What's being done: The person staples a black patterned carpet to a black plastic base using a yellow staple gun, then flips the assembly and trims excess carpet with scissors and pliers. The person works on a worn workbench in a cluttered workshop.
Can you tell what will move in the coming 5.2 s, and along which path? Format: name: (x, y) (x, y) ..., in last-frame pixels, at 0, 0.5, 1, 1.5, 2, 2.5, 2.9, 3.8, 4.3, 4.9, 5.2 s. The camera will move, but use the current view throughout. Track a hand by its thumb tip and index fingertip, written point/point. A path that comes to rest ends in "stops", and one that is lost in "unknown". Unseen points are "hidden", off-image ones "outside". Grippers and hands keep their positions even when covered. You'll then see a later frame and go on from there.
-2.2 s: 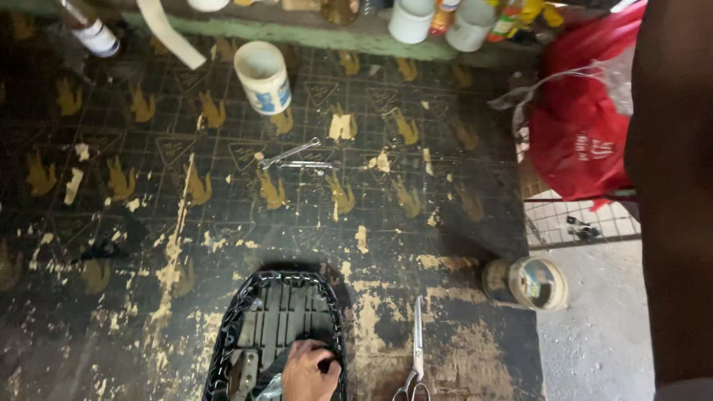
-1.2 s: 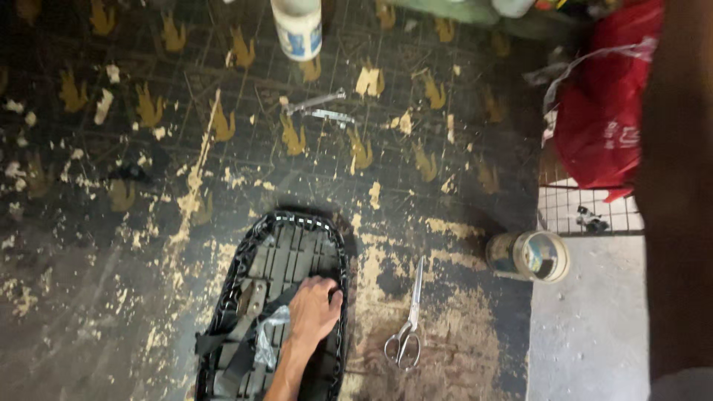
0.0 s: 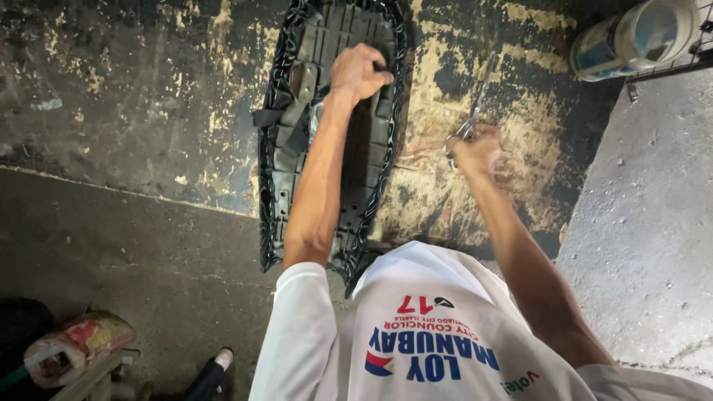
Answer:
large silver scissors: (472, 117) (417, 146) (400, 142) (393, 137) (396, 130) (401, 113) (402, 105) (409, 101) (410, 93) (412, 88) (410, 97)
left hand: (392, 77)/(385, 61) (393, 72)/(391, 69) (391, 73)/(390, 68) (392, 72)/(391, 69) (388, 70)/(384, 68) (383, 67)/(383, 66) (375, 68)/(376, 65) (361, 61)/(363, 59) (355, 60)/(357, 57) (340, 52)/(344, 51) (333, 45)/(338, 43)
right hand: (451, 139)/(478, 122) (410, 173)/(411, 159) (393, 160)/(397, 152) (379, 156)/(386, 149) (386, 147)/(390, 144) (392, 130)/(394, 128) (392, 122)/(396, 119) (404, 117)/(406, 116) (402, 110)/(408, 109) (405, 107)/(412, 106) (410, 117)/(412, 124)

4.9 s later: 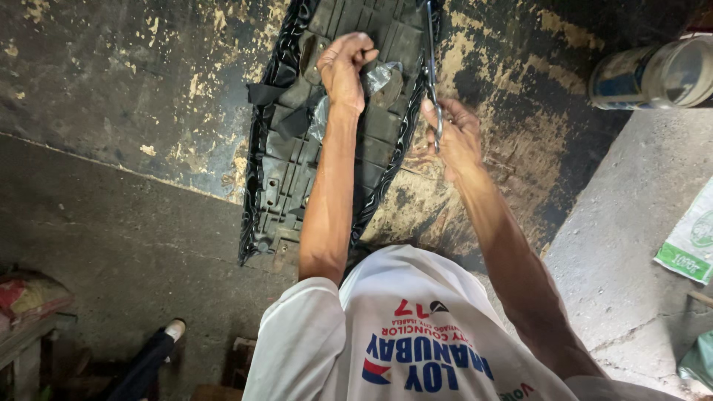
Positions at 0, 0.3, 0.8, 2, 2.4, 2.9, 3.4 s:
large silver scissors: (432, 87) (430, 97) (439, 104) (438, 78) (438, 62) (440, 68) (484, 99)
left hand: (360, 30)/(363, 29) (353, 20)/(358, 18) (418, 15)/outside (402, 7)/outside (406, 5)/outside outside unknown
right hand: (424, 107)/(428, 107) (430, 121)/(428, 128) (446, 124)/(437, 129) (433, 97)/(434, 101) (437, 80)/(438, 89) (437, 93)/(438, 97) (455, 133)/(469, 124)

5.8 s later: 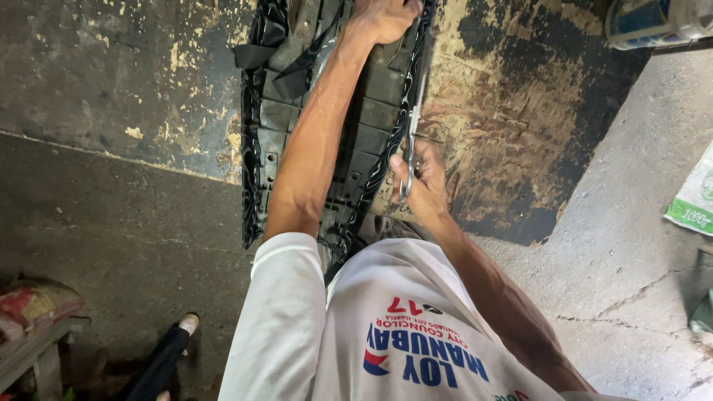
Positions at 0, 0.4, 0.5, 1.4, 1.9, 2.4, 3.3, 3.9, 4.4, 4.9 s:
black plastic seat base with patterned cover: hidden (330, 83) (330, 81) (330, 81) (331, 79) (332, 78) (334, 73) (334, 73) (334, 73) (339, 96)
large silver scissors: (413, 123) (411, 115) (411, 110) (414, 91) (415, 87) (416, 78) (453, 64) (497, 82) (481, 17) outside
clear plastic film scrap: (322, 61) (322, 61) (322, 61) (322, 61) (322, 61) (322, 61) (379, 25) (336, 47) (351, 34) (351, 34)
right hand: (393, 158)/(403, 151) (399, 140)/(398, 137) (399, 138)/(399, 135) (402, 117)/(402, 117) (405, 112)/(405, 113) (405, 105)/(405, 104) (437, 98)/(441, 92) (465, 113)/(477, 106) (453, 30)/(475, 29) (432, 2)/(447, 0)

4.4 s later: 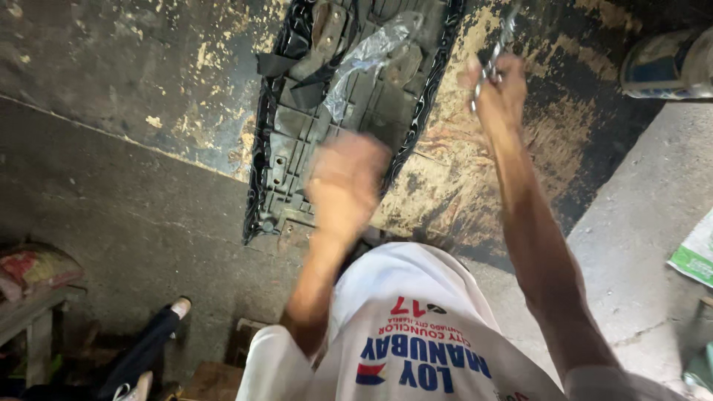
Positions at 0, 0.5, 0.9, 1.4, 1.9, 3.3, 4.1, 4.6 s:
black plastic seat base with patterned cover: (348, 95) (351, 113) (355, 198) (376, 180) (384, 181) (365, 161) stops
large silver scissors: (497, 53) (473, 23) (569, 126) (490, 246) (496, 268) (478, 291) (473, 287) (471, 294)
left hand: (369, 169)/(376, 163) (271, 92)/(261, 107) (267, 138)/(245, 137) (381, 92)/(357, 71) (452, 192)/(480, 167) (468, 223)/(471, 218) (471, 218)/(468, 216) (474, 211)/(470, 209)
right hand: (469, 63)/(491, 64) (451, 34)/(467, 33) (546, 140)/(534, 131) (477, 240)/(468, 241) (468, 266)/(473, 266) (485, 307)/(460, 311) (475, 306)/(452, 307) (468, 309)/(451, 310)

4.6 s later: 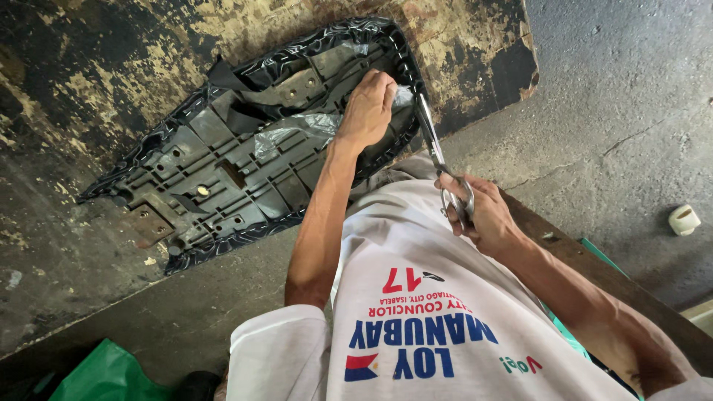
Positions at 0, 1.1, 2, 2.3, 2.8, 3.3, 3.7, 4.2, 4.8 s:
large silver scissors: (440, 162) (448, 151) (447, 147) (445, 139) (442, 131) (439, 121) (442, 107) (445, 95) (454, 69)
left hand: (392, 86)/(390, 88) (380, 88)/(378, 94) (378, 103)/(375, 106) (377, 106)/(374, 108) (380, 114)/(377, 112) (379, 119)/(376, 120) (376, 121)/(374, 121) (362, 126)/(360, 125) (319, 124)/(310, 116)
right hand: (445, 178)/(440, 189) (457, 172)/(452, 176) (450, 167)/(445, 162) (451, 158)/(445, 156) (448, 152)/(443, 145) (444, 139)/(439, 133) (447, 126)/(441, 119) (454, 115)/(449, 103) (478, 93)/(469, 86)

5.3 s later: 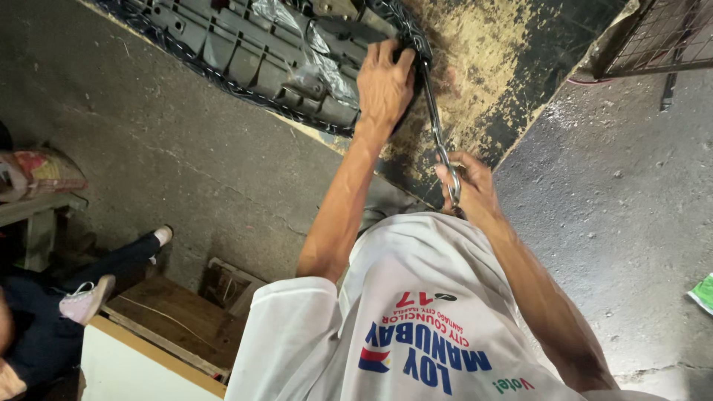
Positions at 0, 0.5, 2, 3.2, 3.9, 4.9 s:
large silver scissors: (440, 145) (442, 134) (444, 123) (453, 119) (452, 102) (449, 86)
left hand: (409, 67)/(409, 52) (409, 61)/(406, 53) (392, 63)/(389, 63) (381, 37)/(383, 39) (384, 24)/(389, 33) (376, 32)/(380, 43)
right hand: (439, 170)/(438, 164) (440, 158)/(441, 152) (445, 149)/(443, 138) (455, 141)/(452, 131) (457, 120)/(454, 113) (454, 109)/(451, 99)

